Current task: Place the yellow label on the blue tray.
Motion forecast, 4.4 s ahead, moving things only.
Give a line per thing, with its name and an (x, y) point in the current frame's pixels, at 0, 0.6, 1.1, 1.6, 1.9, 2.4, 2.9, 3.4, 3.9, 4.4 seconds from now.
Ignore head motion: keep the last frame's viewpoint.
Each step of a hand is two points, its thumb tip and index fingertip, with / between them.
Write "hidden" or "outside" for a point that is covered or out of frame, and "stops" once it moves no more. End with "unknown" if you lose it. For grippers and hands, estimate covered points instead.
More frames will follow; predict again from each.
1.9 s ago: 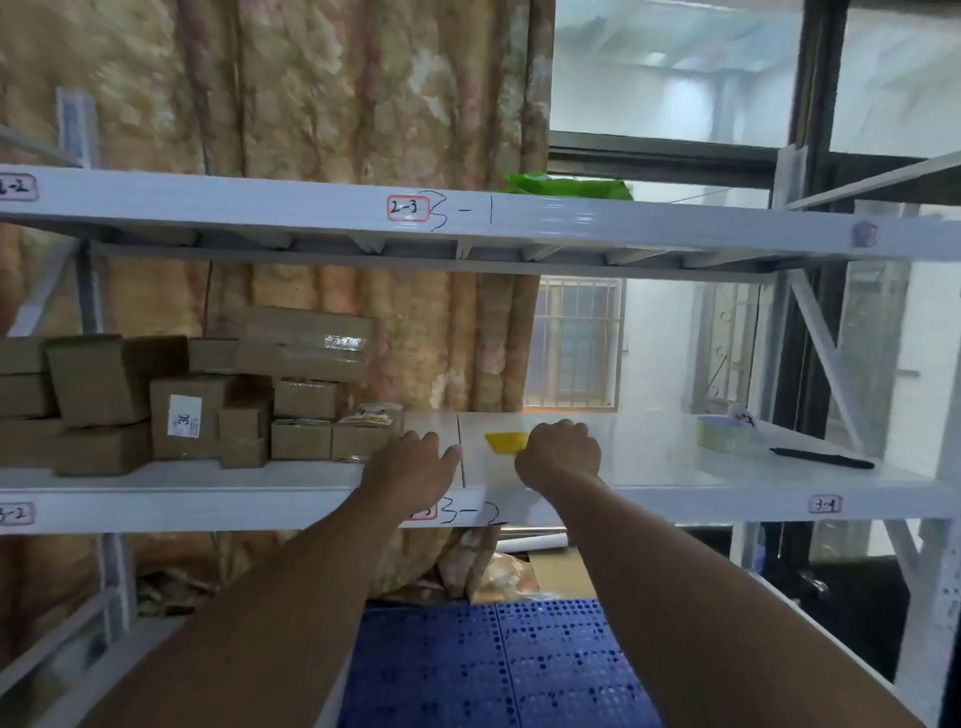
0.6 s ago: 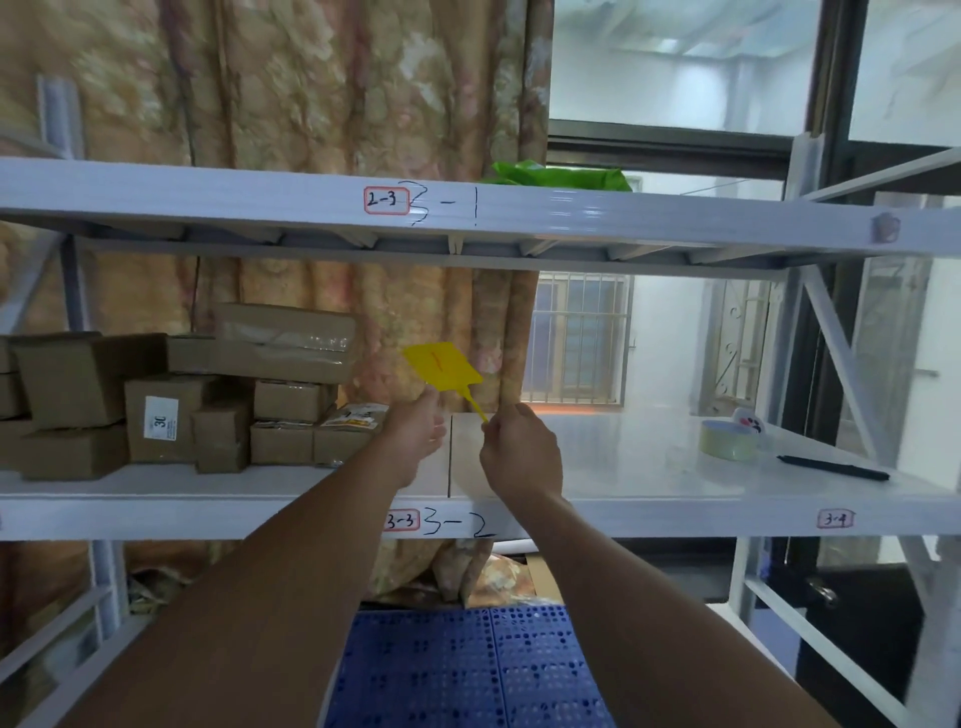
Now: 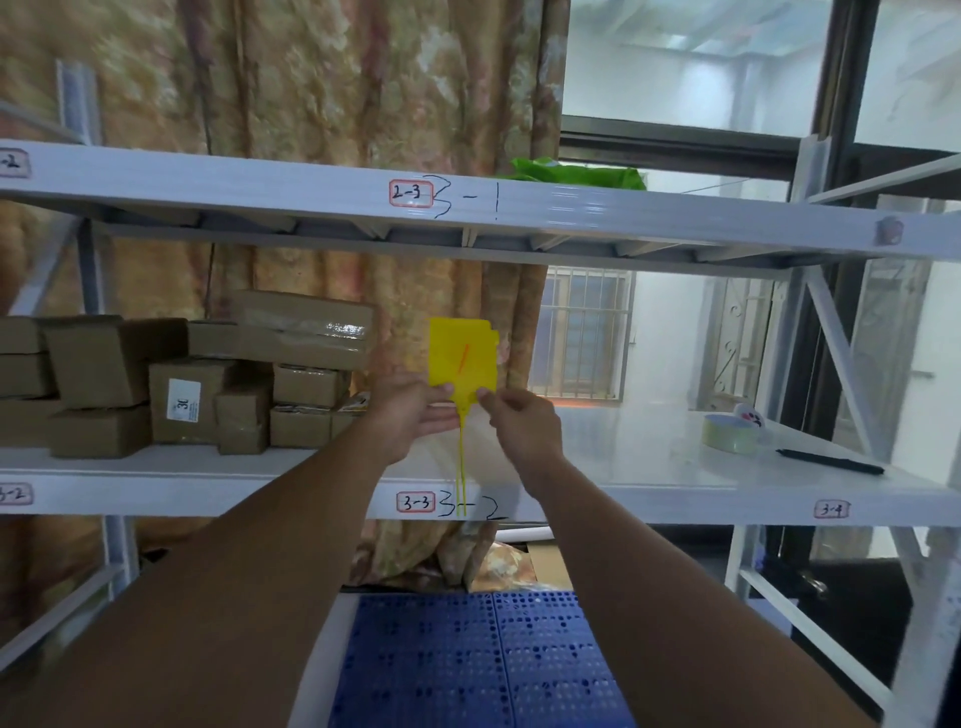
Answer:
yellow tag marked 1: (461, 357) (443, 389) (432, 449) (392, 588) (408, 624) (419, 676) (396, 669) (369, 706) (369, 713) (396, 701)
yellow tag marked 2: (468, 362) (448, 392) (435, 452) (397, 592) (411, 630) (423, 681) (333, 673) (260, 706) (298, 694) (407, 615)
left hand: (453, 391)/(449, 385) (418, 412)/(413, 406) (405, 480)/(401, 472) (378, 642)/(385, 625) (378, 660)/(378, 642) (394, 711)/(392, 701) (313, 722)/(312, 712) outside outside (393, 645)/(390, 639)
right hand: (476, 385)/(477, 402) (471, 410)/(474, 413) (455, 464)/(463, 481) (420, 585)/(416, 599) (437, 645)/(429, 653) (445, 691)/(442, 695) (422, 658)/(416, 660) (393, 670)/(387, 679) (389, 669)/(385, 682) (437, 639)/(434, 637)

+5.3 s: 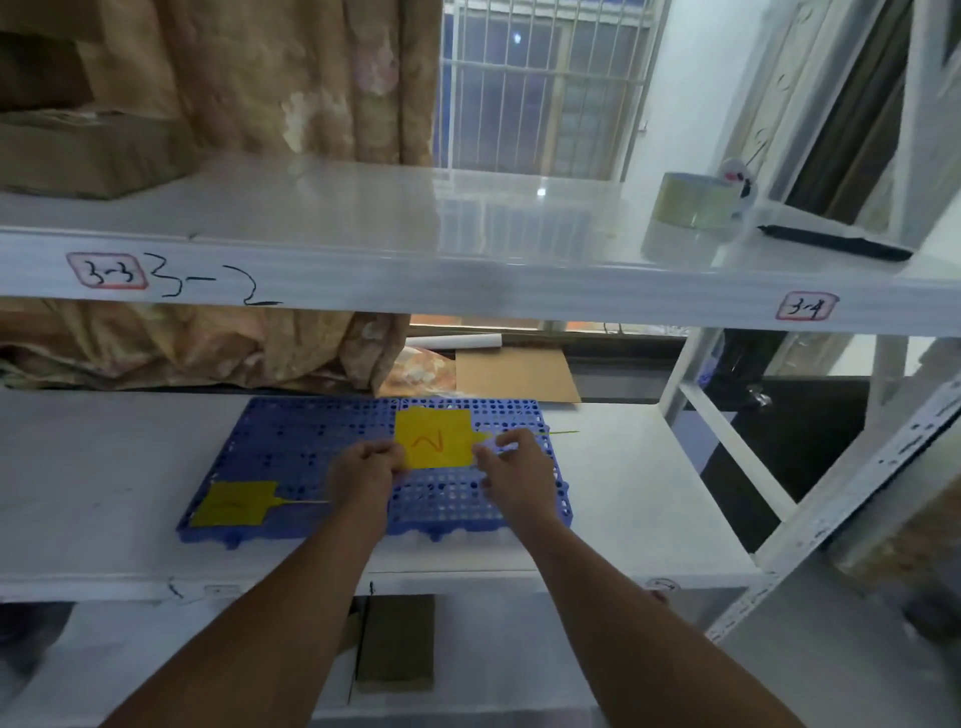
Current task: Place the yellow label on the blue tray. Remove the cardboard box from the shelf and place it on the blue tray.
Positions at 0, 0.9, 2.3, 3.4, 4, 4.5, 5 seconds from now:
yellow tag marked 2: (435, 438) (430, 494) (427, 500) (383, 516) stops
left hand: (397, 449)/(400, 447) (390, 511)/(401, 518) (390, 490)/(388, 509) outside outside outside outside
right hand: (473, 446)/(489, 446) (466, 496)/(468, 493) (458, 478)/(469, 488) outside/(60, 383) outside outside outside

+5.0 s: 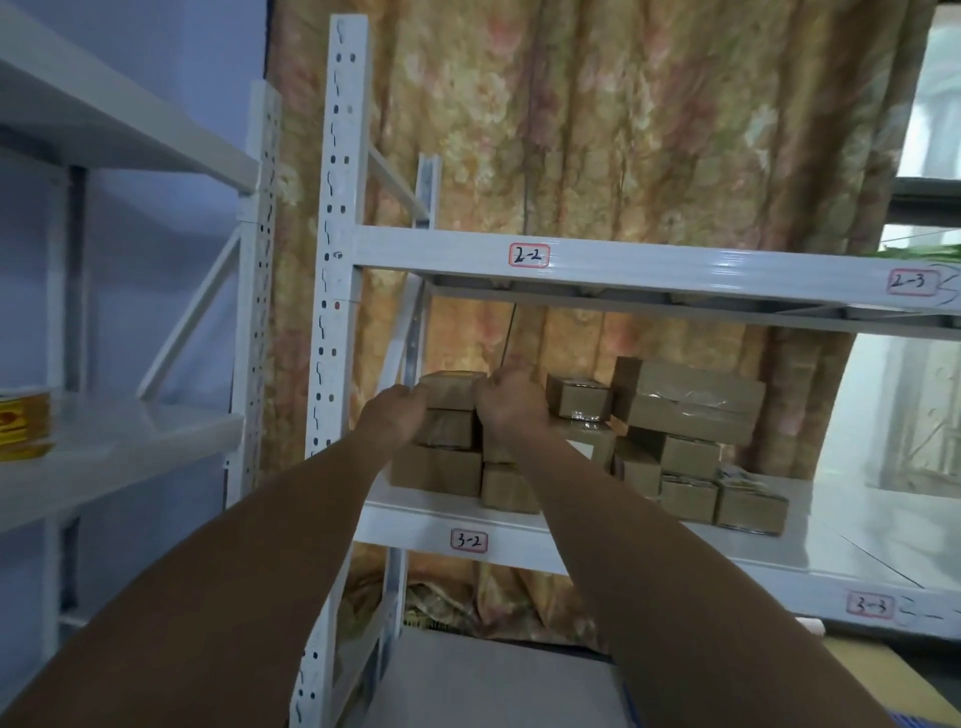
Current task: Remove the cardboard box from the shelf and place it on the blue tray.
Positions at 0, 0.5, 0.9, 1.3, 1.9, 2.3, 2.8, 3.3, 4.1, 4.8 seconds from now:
small cardboard box with yellow sticker: (451, 390) (445, 390) (442, 374) (461, 381) (594, 449) (789, 651) outside (720, 718) (662, 687) (662, 690)
left hand: (420, 378)/(416, 401) (436, 365)/(433, 387) (425, 357)/(429, 370) (439, 366)/(443, 371) (576, 440)/(555, 433) (784, 665)/(745, 627) outside outside/(701, 713) (659, 692)/(647, 683) (658, 692)/(642, 685)
right hand: (485, 373)/(487, 390) (464, 377)/(476, 378) (458, 361)/(458, 367) (480, 367)/(479, 369) (643, 463)/(631, 447) (855, 685)/(845, 660) outside outside (688, 700)/(680, 693) (700, 699)/(692, 703)

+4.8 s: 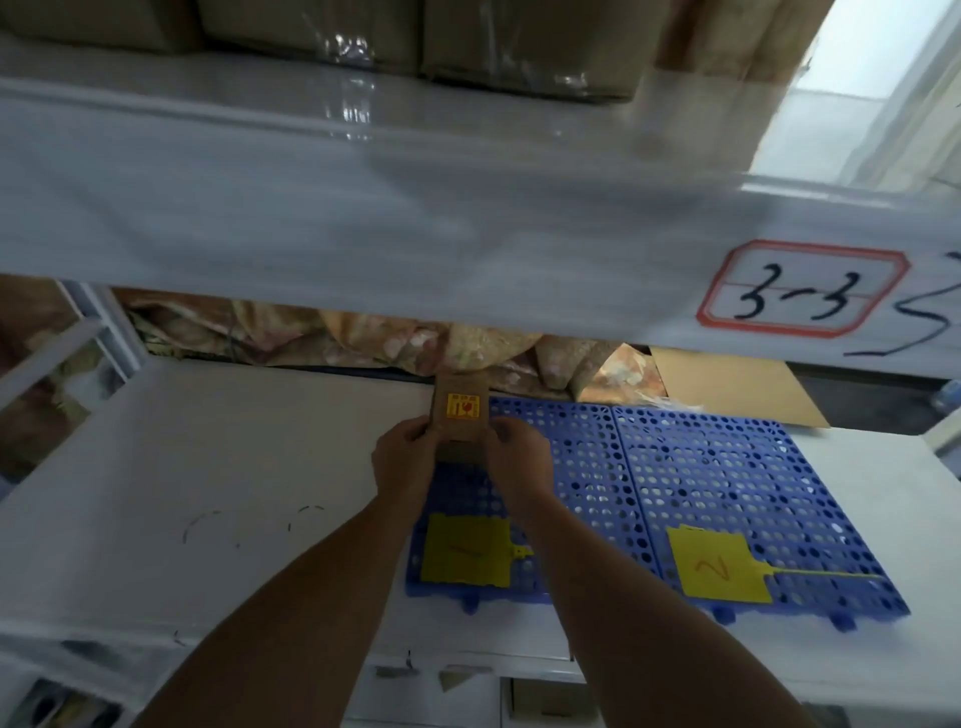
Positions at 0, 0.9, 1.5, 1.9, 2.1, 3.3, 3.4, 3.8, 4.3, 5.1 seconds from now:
left hand: (437, 424)/(426, 415) (331, 457)/(351, 380) unknown
right hand: (497, 428)/(490, 431) (354, 476)/(419, 391) unknown

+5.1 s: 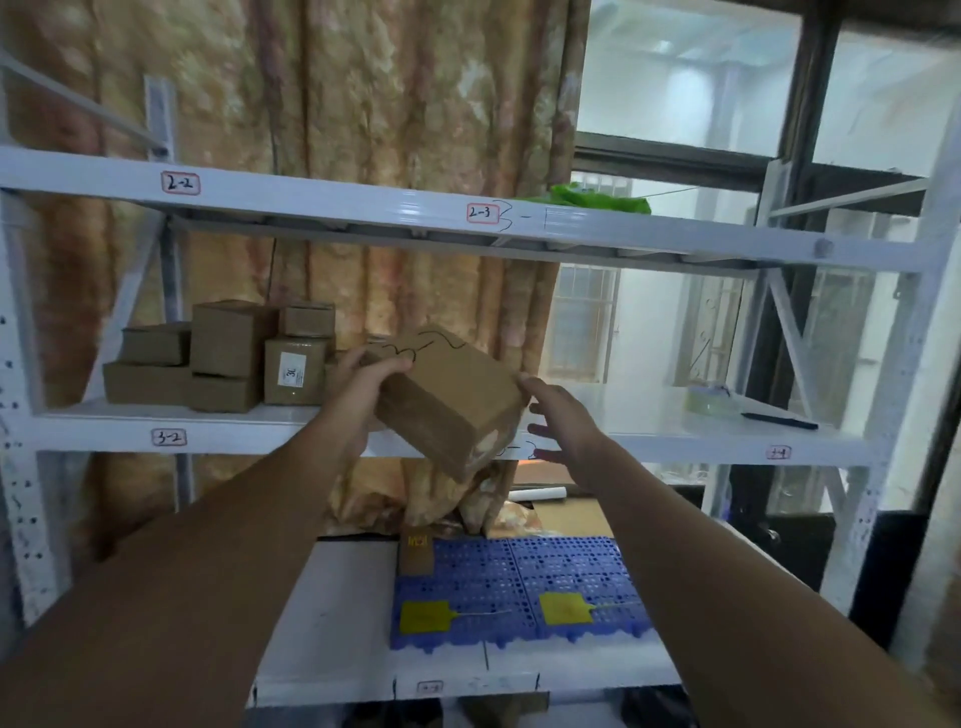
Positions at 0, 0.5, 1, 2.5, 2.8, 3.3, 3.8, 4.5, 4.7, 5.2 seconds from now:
long cardboard box marked 3-2: (447, 399) (469, 565) (475, 532) (464, 550) stops
left hand: (411, 358)/(398, 356) (416, 511)/(391, 521) (448, 523)/(448, 530) (445, 538)/(439, 541) (444, 539)/(444, 547) (441, 528)/(441, 536) (456, 517)/(435, 509) (239, 474)/(228, 451) (203, 420)/(201, 402) (168, 363)/(175, 343)
right hand: (522, 377)/(522, 392) (499, 520)/(506, 556) (494, 523)/(499, 544) (489, 537)/(484, 553) (489, 535)/(484, 551) (503, 529)/(507, 545) (470, 525)/(476, 515) (194, 498)/(267, 473) (174, 422)/(221, 389) (187, 379)/(240, 340)

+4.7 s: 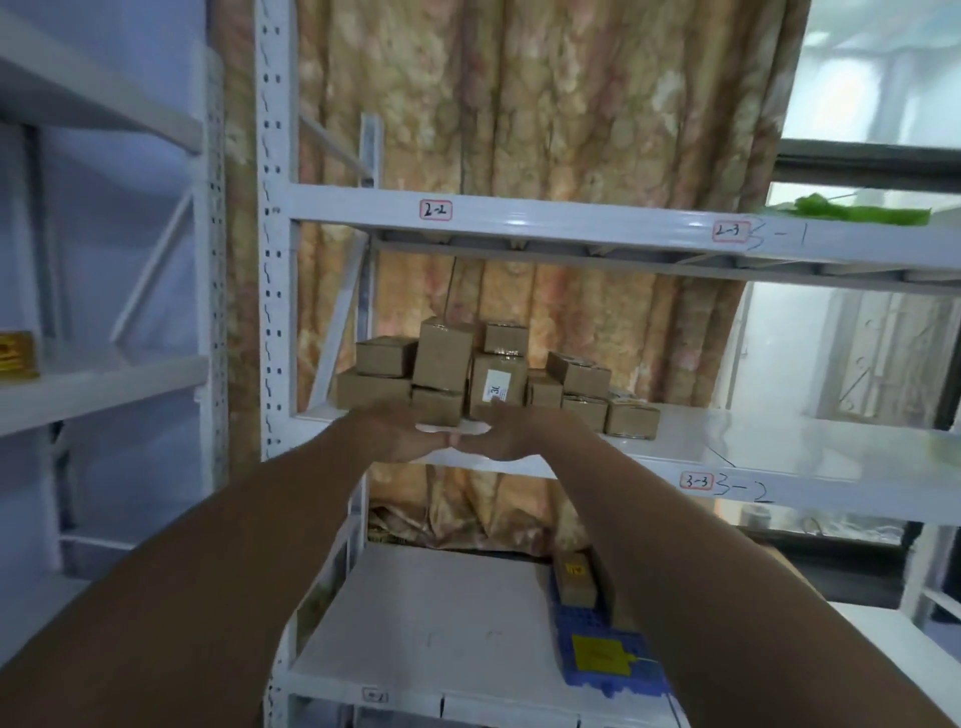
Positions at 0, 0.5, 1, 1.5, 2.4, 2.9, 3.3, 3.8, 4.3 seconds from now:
long cardboard box marked 3-2: (619, 597) (619, 597) (619, 597) (619, 597) (619, 597) (619, 597) (619, 597) (619, 597) (624, 573)
cardboard box marked 2-2: (443, 354) (443, 354) (447, 351) (450, 349) (523, 372) (743, 537) (776, 573) (741, 574) (714, 587)
left hand: (465, 435)/(440, 415) (433, 378)/(420, 358) (441, 333)/(419, 328) (434, 347)/(439, 318) (495, 350)/(487, 340) (718, 513)/(701, 510) (739, 552)/(745, 551) (722, 557)/(723, 562) (661, 588)/(658, 565)
right hand: (449, 436)/(467, 405) (442, 394)/(473, 357) (437, 336)/(478, 330) (445, 328)/(471, 340) (550, 381)/(551, 393) (795, 533)/(783, 550) (827, 584)/(822, 595) (775, 566)/(772, 581) (743, 578)/(742, 598)

